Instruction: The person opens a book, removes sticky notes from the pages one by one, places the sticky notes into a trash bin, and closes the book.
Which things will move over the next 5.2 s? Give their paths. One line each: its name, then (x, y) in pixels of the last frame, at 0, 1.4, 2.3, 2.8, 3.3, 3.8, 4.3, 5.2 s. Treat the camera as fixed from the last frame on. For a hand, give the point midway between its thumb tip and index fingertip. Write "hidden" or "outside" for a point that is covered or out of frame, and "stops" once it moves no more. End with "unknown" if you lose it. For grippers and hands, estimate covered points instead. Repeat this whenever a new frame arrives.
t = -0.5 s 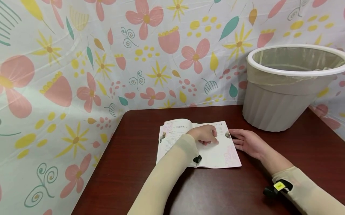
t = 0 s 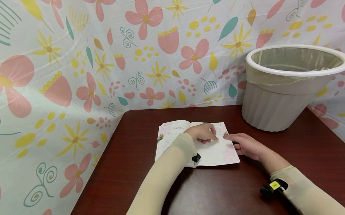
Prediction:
illustrated paperback book: (196, 144) (200, 143) (206, 142) (197, 143) (193, 145) (191, 145) (190, 146) (193, 146)
left hand: (222, 138) (188, 132) (189, 134) (189, 133) (186, 129) (178, 127) (175, 126) (180, 127)
right hand: (230, 137) (236, 134) (232, 127) (209, 129) (182, 138) (173, 148) (174, 154) (181, 151)

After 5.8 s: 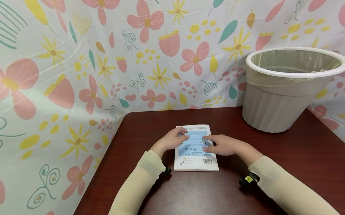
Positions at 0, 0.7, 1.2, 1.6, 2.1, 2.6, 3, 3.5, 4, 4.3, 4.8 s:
illustrated paperback book: (195, 147) (195, 147) (196, 144) (195, 145) (195, 146) (196, 146) (204, 142) (224, 132) (227, 129) (213, 129) (197, 135)
left hand: (194, 134) (197, 138) (198, 142) (198, 143) (199, 143) (199, 140) (200, 138) (194, 133) (186, 128) (182, 124) (175, 120)
right hand: (208, 143) (209, 142) (212, 135) (213, 137) (213, 140) (215, 139) (221, 131) (234, 116) (227, 111) (209, 114) (187, 125)

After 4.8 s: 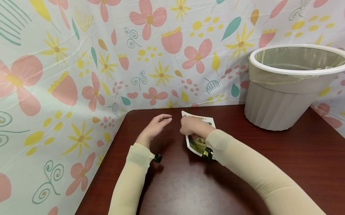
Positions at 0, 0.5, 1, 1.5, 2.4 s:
illustrated paperback book: (199, 133) (198, 139) stops
left hand: (177, 118) (174, 117) (174, 117) (180, 120) (196, 131)
right hand: (189, 123) (185, 130) (183, 133) (193, 135) (205, 134)

